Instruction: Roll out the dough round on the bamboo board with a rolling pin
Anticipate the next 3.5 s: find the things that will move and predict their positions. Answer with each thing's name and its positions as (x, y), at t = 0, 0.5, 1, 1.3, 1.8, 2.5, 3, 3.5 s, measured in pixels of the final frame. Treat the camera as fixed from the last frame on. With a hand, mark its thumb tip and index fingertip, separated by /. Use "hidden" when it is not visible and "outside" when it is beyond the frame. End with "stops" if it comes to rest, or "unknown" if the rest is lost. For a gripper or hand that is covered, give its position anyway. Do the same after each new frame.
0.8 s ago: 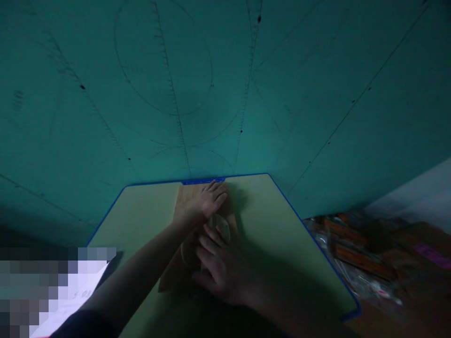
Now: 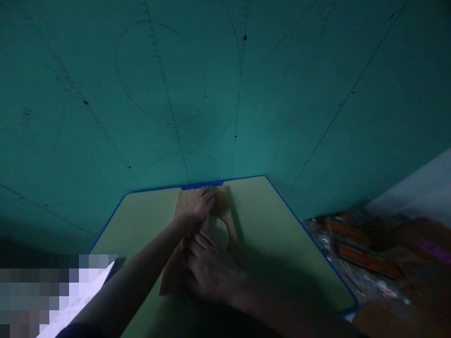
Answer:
wooden rolling pin: (204, 229) (219, 246) (226, 242) (227, 240) (217, 234) (204, 221) (210, 242) (211, 219)
left hand: (212, 198)/(218, 196) (235, 199)/(238, 195) (236, 209)/(239, 205) (226, 250)/(225, 246) (208, 240)/(207, 245) (195, 209)/(189, 199) (208, 265)/(195, 237) (200, 213)/(192, 204)
right hand: (180, 278)/(179, 252) (219, 286)/(212, 245) (237, 235)/(231, 233) (227, 204)/(224, 203) (231, 198)/(230, 209) (214, 202)/(215, 196) (227, 245)/(223, 222) (217, 195)/(216, 195)

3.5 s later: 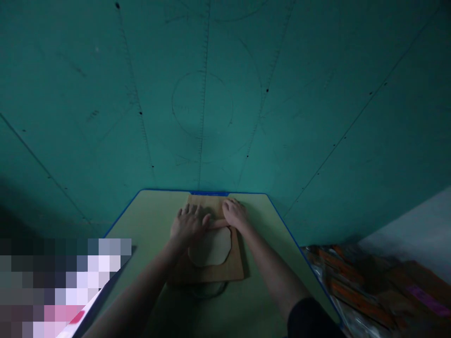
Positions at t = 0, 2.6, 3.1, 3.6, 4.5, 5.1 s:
wooden rolling pin: (215, 224) (243, 211) (241, 211) (228, 212) (212, 224) (207, 239)
right hand: (224, 204)/(222, 204) (250, 222)/(249, 231) (248, 223)/(249, 232) (240, 227)/(240, 229) (224, 210)/(224, 204) (222, 240)/(219, 222)

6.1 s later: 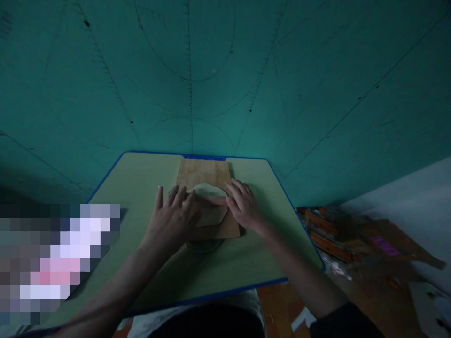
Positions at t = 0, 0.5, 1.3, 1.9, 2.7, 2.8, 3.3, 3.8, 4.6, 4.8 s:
wooden rolling pin: (210, 200) (174, 156) (179, 165) (178, 165) (180, 165) (180, 166) (178, 167) (175, 164) (176, 168) (178, 167)
left hand: (198, 212)/(196, 195) (168, 175)/(171, 183) (173, 181)/(174, 190) (172, 181)/(174, 190) (172, 180)/(175, 189) (173, 181)/(175, 189) (170, 181)/(173, 188) stops
right hand: (228, 197)/(223, 185) (239, 208)/(229, 195) (202, 198)/(208, 181) (212, 183)/(208, 174) (234, 183)/(230, 172) (241, 183)/(237, 171) (207, 213)/(212, 193) (173, 232)/(179, 208) (181, 215)/(184, 197) (194, 203)/(201, 186)

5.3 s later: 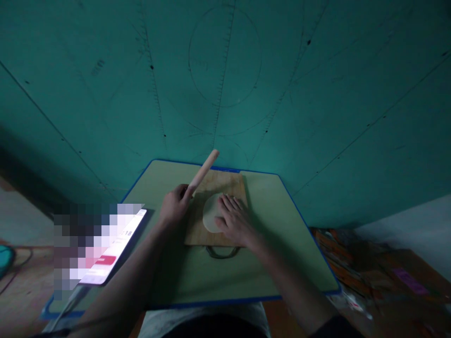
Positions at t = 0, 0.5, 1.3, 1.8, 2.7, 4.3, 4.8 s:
wooden rolling pin: (199, 177) (205, 175) (231, 197) (220, 208) (213, 224) (219, 239) (202, 230)
left hand: (194, 186)/(193, 192) (197, 187)/(196, 190) (215, 206)/(213, 202) (205, 196)/(202, 199) (188, 224)/(186, 229) (205, 290)/(202, 270) (184, 272)/(197, 244)
right hand: (214, 217)/(217, 199) (247, 223)/(250, 205) (273, 210)/(266, 197) (233, 185)/(231, 187) (237, 217)/(237, 202) (222, 193)/(217, 183) (213, 181)/(206, 181)

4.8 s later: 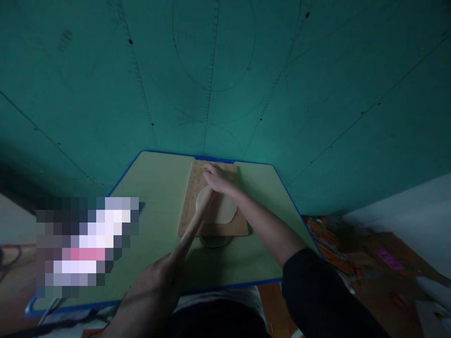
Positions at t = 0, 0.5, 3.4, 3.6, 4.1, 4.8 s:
wooden rolling pin: (195, 223) (202, 226) (221, 227) (226, 226) (212, 197) (209, 196)
left hand: (177, 264)/(191, 236) (184, 272)/(186, 241) (212, 257)/(224, 233) (205, 263)/(226, 238) (195, 203)/(198, 191) (192, 185)/(189, 177)
right hand: (206, 172)/(199, 173) (202, 183)/(200, 172) (222, 189)/(216, 178) (231, 194)/(224, 184) (226, 169)/(224, 171) (223, 184)/(223, 171)

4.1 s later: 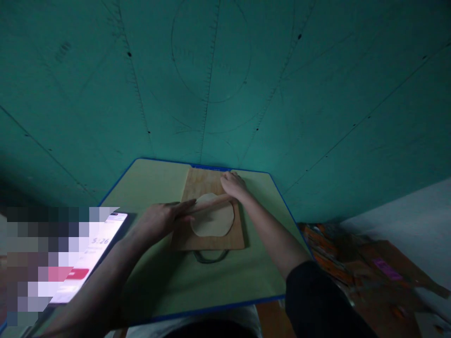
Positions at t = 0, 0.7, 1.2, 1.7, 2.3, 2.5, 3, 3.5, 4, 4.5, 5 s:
wooden rolling pin: (208, 206) (204, 204) (207, 222) (235, 179) (250, 175) (251, 175) (251, 178) (247, 182) (242, 184) (242, 186) (237, 179)
left hand: (190, 213)/(193, 200) (187, 194)/(185, 185) (194, 248)/(187, 219) (203, 216)/(200, 199) (234, 234)/(233, 213) (235, 240)/(235, 220) (238, 237)/(236, 216) (219, 206)/(210, 190) (226, 211)/(217, 194) (225, 211)/(217, 196) (203, 199)/(204, 191)
right hand: (223, 176)/(221, 178) (219, 192)/(219, 179) (226, 231)/(222, 210) (251, 198)/(250, 200) (258, 193)/(262, 200) (258, 193)/(263, 200) (258, 194)/(262, 200) (254, 196)/(258, 202) (249, 198)/(255, 205) (250, 198)/(255, 206) (241, 185)/(246, 194)

